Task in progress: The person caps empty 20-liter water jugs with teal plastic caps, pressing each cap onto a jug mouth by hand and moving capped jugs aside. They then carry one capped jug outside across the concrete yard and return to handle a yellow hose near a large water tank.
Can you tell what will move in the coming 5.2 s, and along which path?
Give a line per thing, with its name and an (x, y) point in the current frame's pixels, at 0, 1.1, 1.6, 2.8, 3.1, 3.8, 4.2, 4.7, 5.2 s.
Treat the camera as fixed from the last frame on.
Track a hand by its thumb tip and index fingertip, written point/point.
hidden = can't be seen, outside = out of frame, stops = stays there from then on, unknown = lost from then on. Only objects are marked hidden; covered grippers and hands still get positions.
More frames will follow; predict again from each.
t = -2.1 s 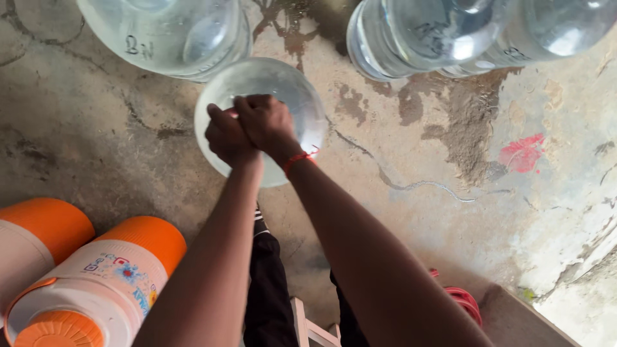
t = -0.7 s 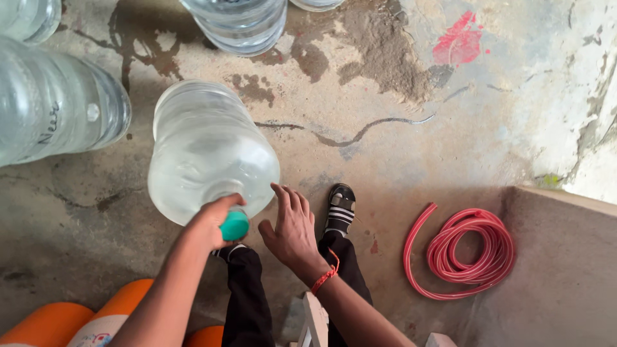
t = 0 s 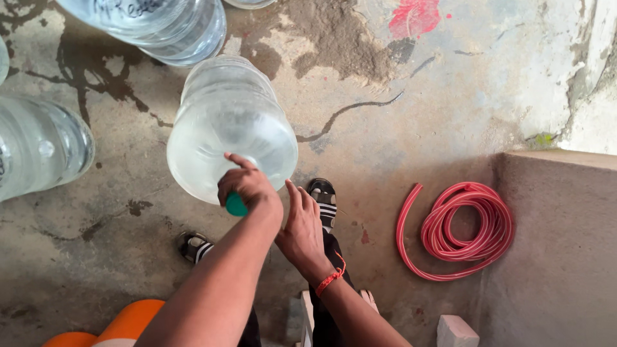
clear 20-liter water jug with teal cap: (231, 133) (226, 55) (223, 44) (217, 47) (215, 47) (234, 60) (264, 86) (244, 77) (271, 78)
left hand: (239, 183)/(223, 150) (227, 27)/(228, 33) (198, 32)/(194, 40) (191, 44)/(212, 72) (162, 38)/(188, 57) (200, 54)/(257, 50) (275, 100)/(289, 101) (242, 70)/(277, 110) (288, 90)/(298, 108)
right hand: (269, 220)/(291, 180) (296, 143)/(305, 119) outside/(161, 9) (176, 10)/(180, 38) (166, 23)/(177, 41) (200, 48)/(217, 84) (308, 52)/(289, 63) (378, 126)/(369, 129) (356, 126)/(352, 126)

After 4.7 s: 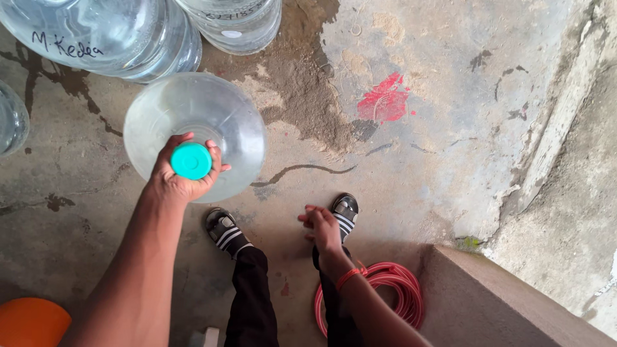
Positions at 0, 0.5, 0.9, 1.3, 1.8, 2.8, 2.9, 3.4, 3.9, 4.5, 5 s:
clear 20-liter water jug with teal cap: (196, 136) (217, 149) (260, 138) (291, 129) (364, 118) (407, 73) (401, 70) (396, 67) (391, 67) (393, 62) (390, 61)
left hand: (191, 134)/(224, 168) (227, 168)/(240, 178) (281, 185)/(270, 188) (285, 186)/(254, 153) (353, 128)/(381, 101) (413, 8)/(396, 21) (390, 12)/(381, 31) (380, 36)/(378, 55) (380, 47)/(380, 61) (362, 29)/(361, 46) (356, 16)/(353, 35)
right hand: (313, 211)/(306, 208) (288, 210)/(289, 204) (297, 208)/(290, 203) (315, 242)/(311, 238) (345, 242)/(338, 239) (431, 132)/(419, 130) (433, 98)/(426, 94) (410, 28)/(391, 45) (414, 33)/(396, 53) (398, 20)/(381, 40) (387, 22)/(370, 43)

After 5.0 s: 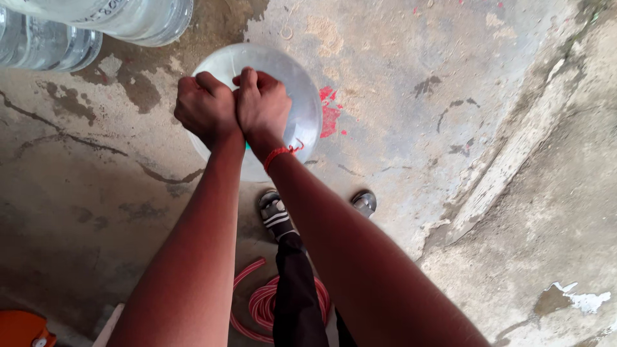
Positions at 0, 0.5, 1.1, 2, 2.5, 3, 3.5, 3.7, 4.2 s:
clear 20-liter water jug with teal cap: (253, 111) (255, 121) (272, 154) (332, 140) (389, 130) (453, 124) (482, 128) (481, 126) (475, 118)
left hand: (193, 65)/(201, 80) (208, 87)/(225, 100) (256, 158)/(296, 167) (342, 201)/(323, 198) (364, 146)/(376, 109) (446, 107)/(464, 105) (519, 117)/(499, 118) (500, 80)/(485, 90) (471, 85)/(456, 102)
right hand: (248, 69)/(239, 84) (234, 102)/(243, 107) (271, 183)/(287, 164) (348, 207)/(346, 199) (358, 221)/(359, 214) (383, 229)/(381, 226) (458, 185)/(449, 179) (506, 130)/(498, 123) (499, 93)/(469, 103)

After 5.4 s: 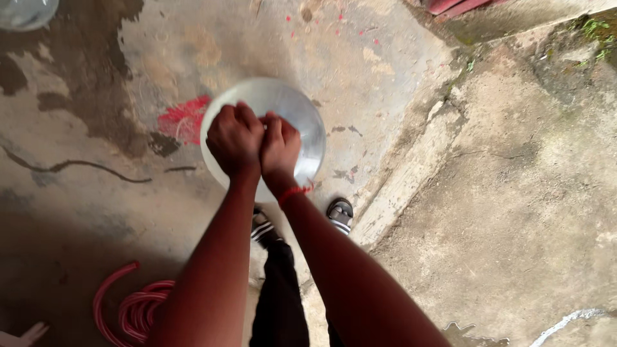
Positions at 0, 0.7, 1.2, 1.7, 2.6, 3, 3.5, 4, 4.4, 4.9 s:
clear 20-liter water jug with teal cap: (263, 139) (266, 156) (277, 173) (306, 177) (389, 186) (428, 184) (453, 198) (442, 192) (440, 192) (442, 187)
left hand: (240, 100)/(239, 120) (261, 141)/(268, 150) (278, 198)/(288, 187) (311, 199)/(311, 207) (379, 191)/(389, 173) (412, 184)/(430, 174) (455, 182)/(447, 184) (433, 177)/(433, 178) (439, 185)/(437, 191) (445, 184)/(433, 191)
right hand: (272, 116)/(258, 125) (262, 130)/(256, 146) (282, 181)/(276, 192) (319, 228)/(319, 218) (328, 263)/(342, 249) (421, 256)/(418, 251) (467, 198)/(452, 188) (462, 180)/(439, 186) (459, 185)/(441, 193) (452, 183)/(441, 190)

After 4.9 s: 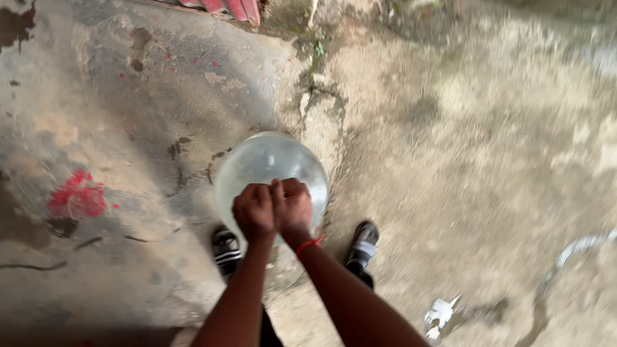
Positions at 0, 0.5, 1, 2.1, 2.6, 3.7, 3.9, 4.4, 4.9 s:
clear 20-liter water jug with teal cap: (271, 186) (263, 188) (268, 196) (291, 205) (327, 210) (408, 215) (424, 217) (430, 227) (419, 217)
left hand: (269, 184)/(268, 193) (242, 172)/(243, 183) (260, 184)/(277, 181) (295, 207)/(295, 214) (342, 247)/(330, 242) (407, 232)/(407, 226) (432, 245)/(425, 232) (442, 204)/(440, 195) (413, 198)/(409, 204)
right hand: (275, 180)/(277, 189) (262, 176)/(259, 182) (272, 185)/(271, 183) (373, 304)/(383, 295) (369, 295)/(378, 287) (425, 283)/(421, 280) (435, 272)/(431, 269) (450, 222)/(446, 218) (416, 202)/(413, 191)

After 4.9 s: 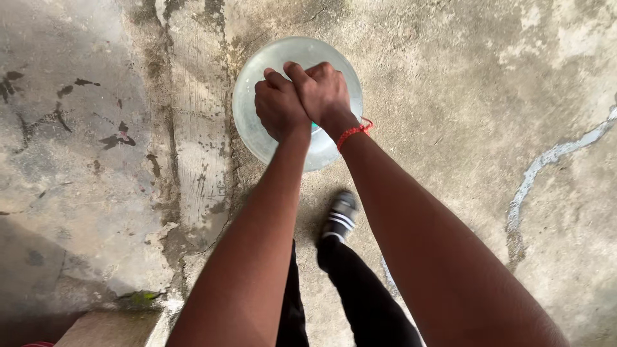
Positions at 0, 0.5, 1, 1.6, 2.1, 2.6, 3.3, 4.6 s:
clear 20-liter water jug with teal cap: (298, 103) (300, 123) (315, 137) (333, 149) (387, 142) (468, 121) (495, 117) (484, 138)
left hand: (267, 63)/(281, 87) (278, 97)/(306, 108) (325, 135)/(329, 147) (345, 221)/(322, 220) (350, 197)/(362, 163) (464, 103)/(474, 106) (511, 101)/(508, 100) (451, 142)/(470, 150)
right hand: (290, 82)/(288, 70) (279, 119)/(282, 116) (352, 182)/(355, 162) (354, 242)/(372, 224) (357, 268)/(369, 255) (374, 273)/(381, 264) (472, 208)/(468, 202) (499, 138)/(480, 138)

